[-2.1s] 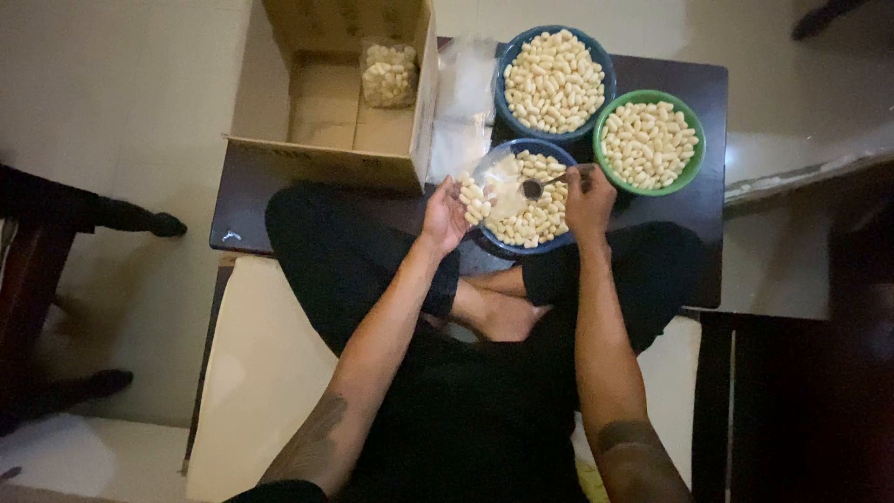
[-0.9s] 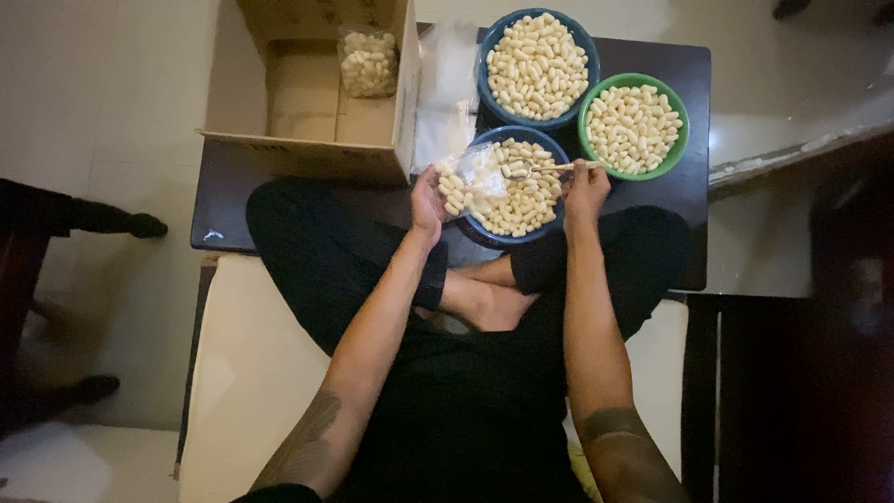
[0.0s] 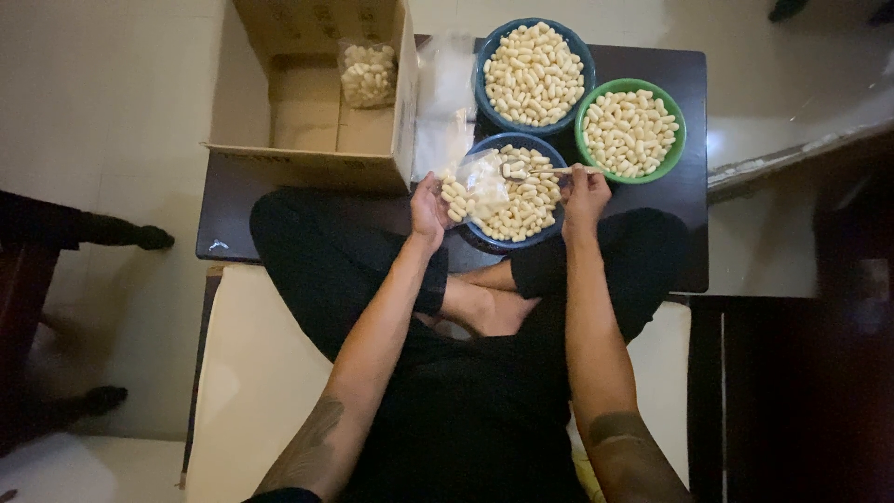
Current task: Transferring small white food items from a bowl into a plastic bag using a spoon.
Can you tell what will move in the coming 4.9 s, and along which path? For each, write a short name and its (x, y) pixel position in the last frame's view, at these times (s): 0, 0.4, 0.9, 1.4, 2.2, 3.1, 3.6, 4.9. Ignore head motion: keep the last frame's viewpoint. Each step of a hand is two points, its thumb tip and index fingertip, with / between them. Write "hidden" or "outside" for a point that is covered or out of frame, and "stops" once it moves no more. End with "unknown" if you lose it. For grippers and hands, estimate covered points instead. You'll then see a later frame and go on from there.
metal spoon: (548, 170) (548, 170) (541, 170) (546, 171) (510, 171) (541, 170) (532, 182) (549, 173)
left hand: (431, 168)/(453, 177) (432, 170)/(455, 178) (431, 167)/(455, 176) (427, 158)/(452, 169) (449, 169)/(472, 181) (429, 159)/(450, 170) (426, 161)/(444, 172) (436, 165)/(454, 172)
right hand: (576, 164)/(577, 173) (578, 163)/(576, 174) (566, 162)/(565, 170) (576, 165)/(574, 174) (524, 159)/(520, 165) (564, 160)/(563, 163) (547, 172)/(545, 176) (579, 161)/(576, 167)

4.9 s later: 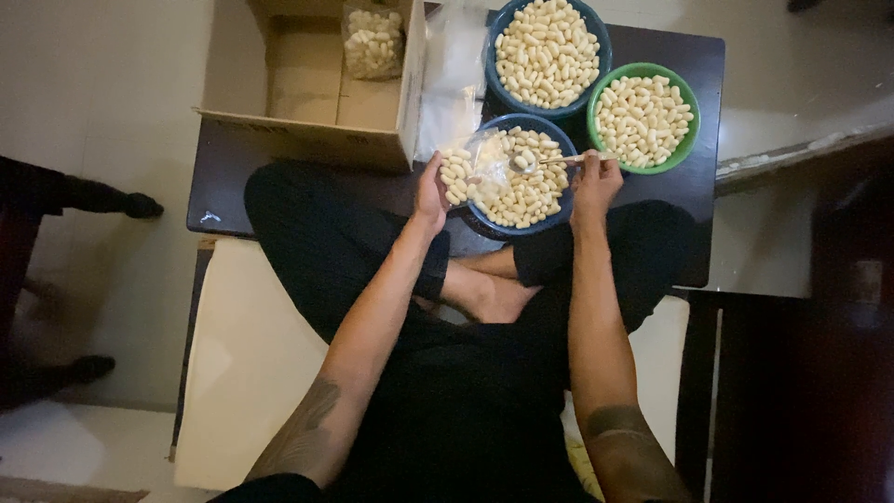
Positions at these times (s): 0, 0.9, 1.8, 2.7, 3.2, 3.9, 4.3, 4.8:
metal spoon: (559, 159) (575, 136) (544, 168) (557, 156) (532, 149) (536, 157) (539, 167) (555, 160)
left hand: (443, 145)/(461, 153) (448, 147)/(464, 157) (446, 146)/(454, 158) (464, 157)/(469, 160) (456, 151)/(475, 156) (429, 144)/(451, 148) (426, 140)/(451, 146) (432, 147)/(455, 146)
right hand: (591, 149)/(588, 155) (607, 121)/(603, 126) (563, 157)/(560, 160) (583, 146)/(579, 156) (555, 137)/(550, 144) (558, 148)/(549, 154) (557, 157)/(556, 162) (589, 150)/(586, 154)

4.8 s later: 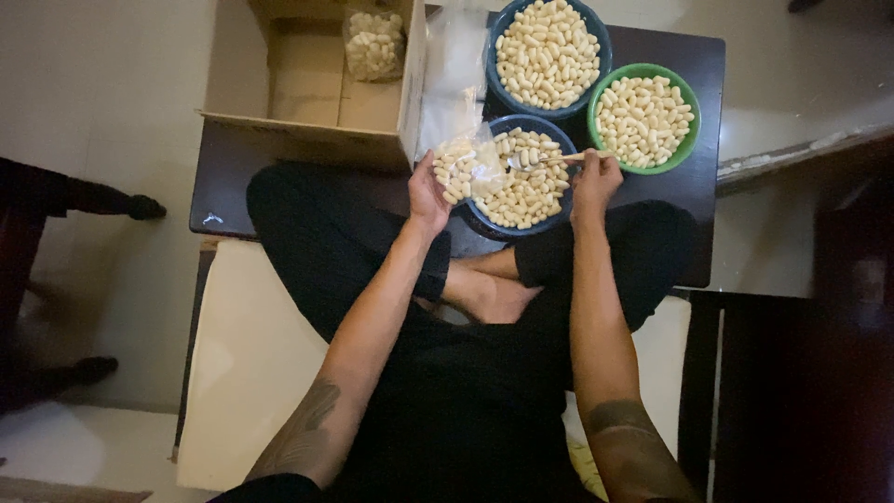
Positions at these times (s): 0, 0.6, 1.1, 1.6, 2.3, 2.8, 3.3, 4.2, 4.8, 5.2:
metal spoon: (555, 159) (571, 154) (560, 158) (533, 168) (565, 156) (530, 174) (547, 169) (561, 160) (570, 158) (567, 156)
left hand: (431, 146)/(454, 146) (438, 143)/(461, 148) (445, 148)/(466, 151) (448, 147)/(470, 156) (432, 145)/(456, 147) (436, 148)/(461, 151) (433, 148)/(462, 152) (441, 140)/(461, 153) (440, 148)/(461, 155) (439, 146)/(466, 147)
right hand: (589, 150)/(586, 153) (602, 148)/(598, 151) (590, 149)/(587, 157) (552, 155)/(549, 160) (595, 149)/(589, 153) (546, 163)/(545, 170) (569, 160)/(565, 164) (591, 153)/(587, 156) (598, 154)/(595, 156) (600, 152)/(595, 154)

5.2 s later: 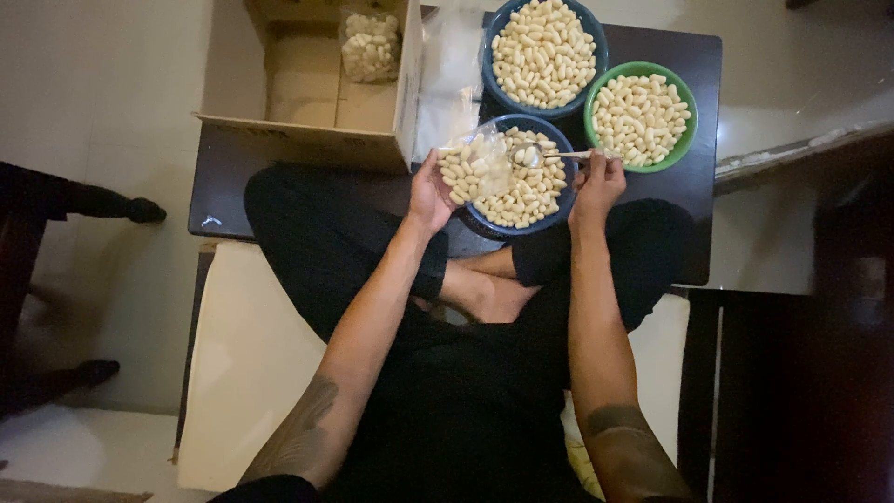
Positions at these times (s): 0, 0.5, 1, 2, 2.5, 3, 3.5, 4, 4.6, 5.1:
metal spoon: (564, 155) (555, 160) (530, 154) (538, 168) (555, 160) (559, 157) (568, 158) (555, 148) (541, 126) (578, 130)
right hand: (597, 152)/(592, 154) (586, 149)/(580, 156) (547, 137)/(545, 146) (553, 157)/(554, 162) (579, 150)/(576, 155) (586, 149)/(583, 154) (597, 148)/(594, 152) (586, 136)/(581, 144) (570, 116)/(562, 120) (615, 127)/(608, 129)

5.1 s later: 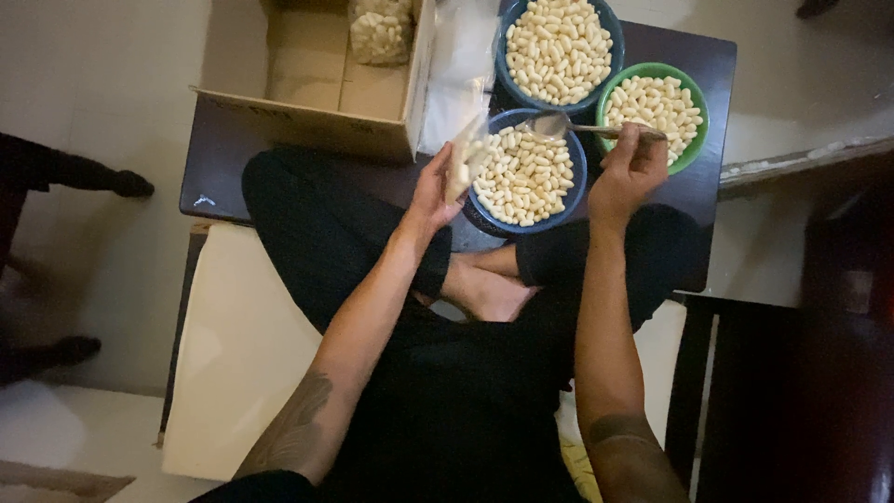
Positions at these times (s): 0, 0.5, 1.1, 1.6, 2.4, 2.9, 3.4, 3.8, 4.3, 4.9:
clear plastic bag of white snacks: (465, 159) (457, 167) (454, 161) (464, 158) (479, 164) (480, 164) (482, 163) (484, 163) (482, 163) (474, 162)
metal spoon: (594, 129) (528, 162) (553, 157) (568, 155) (580, 154) (580, 155) (583, 156) (565, 155) (566, 145) (557, 160)
left hand: (455, 139)/(475, 143) (453, 135)/(473, 145) (442, 151)/(457, 149) (459, 153)/(466, 139) (453, 140)/(472, 144) (453, 141)/(472, 144) (453, 141)/(470, 143) (453, 143)/(472, 144) (450, 143)/(471, 144) (438, 136)/(463, 138)
right hand: (632, 129)/(625, 130) (541, 154)/(542, 156) (579, 147)/(576, 156) (589, 148)/(586, 155) (614, 154)/(610, 155) (613, 153)/(608, 155) (614, 154)/(609, 155) (596, 144)/(591, 147) (600, 139)/(592, 142) (588, 152)/(584, 152)

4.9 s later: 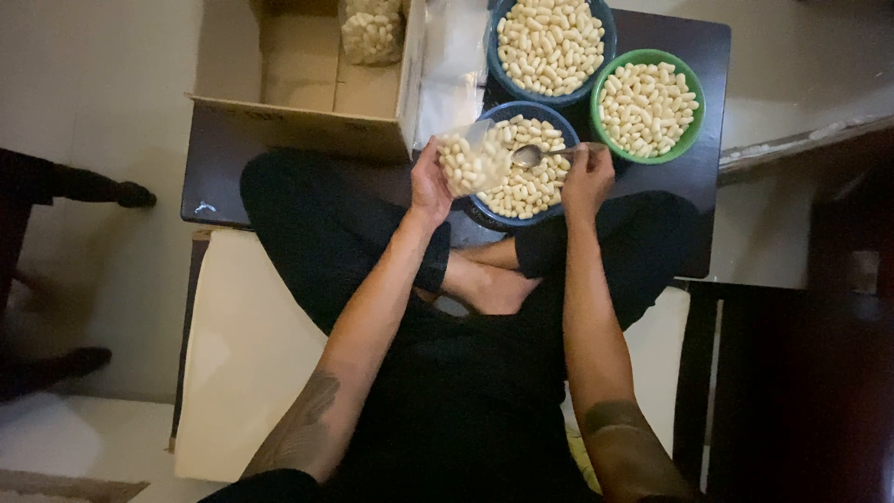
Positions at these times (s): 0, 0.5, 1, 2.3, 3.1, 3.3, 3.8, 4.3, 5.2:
metal spoon: (555, 152) (540, 161) (564, 151) (576, 115) (560, 151) (556, 152) (556, 152) (549, 136) (560, 141)
left hand: (434, 133)/(459, 134) (428, 132)/(451, 130) (427, 131)/(450, 132) (439, 132)/(461, 131) (441, 137)/(463, 138) (440, 138)/(464, 136) (461, 145)/(471, 150) (457, 121)/(472, 129) (455, 116)/(461, 125)
right hand: (585, 142)/(581, 143) (560, 152)/(557, 153) (591, 146)/(588, 148) (609, 113)/(603, 115) (587, 145)/(585, 150) (589, 148)/(584, 149) (580, 141)/(574, 145) (569, 137)/(562, 133) (590, 131)/(582, 136)

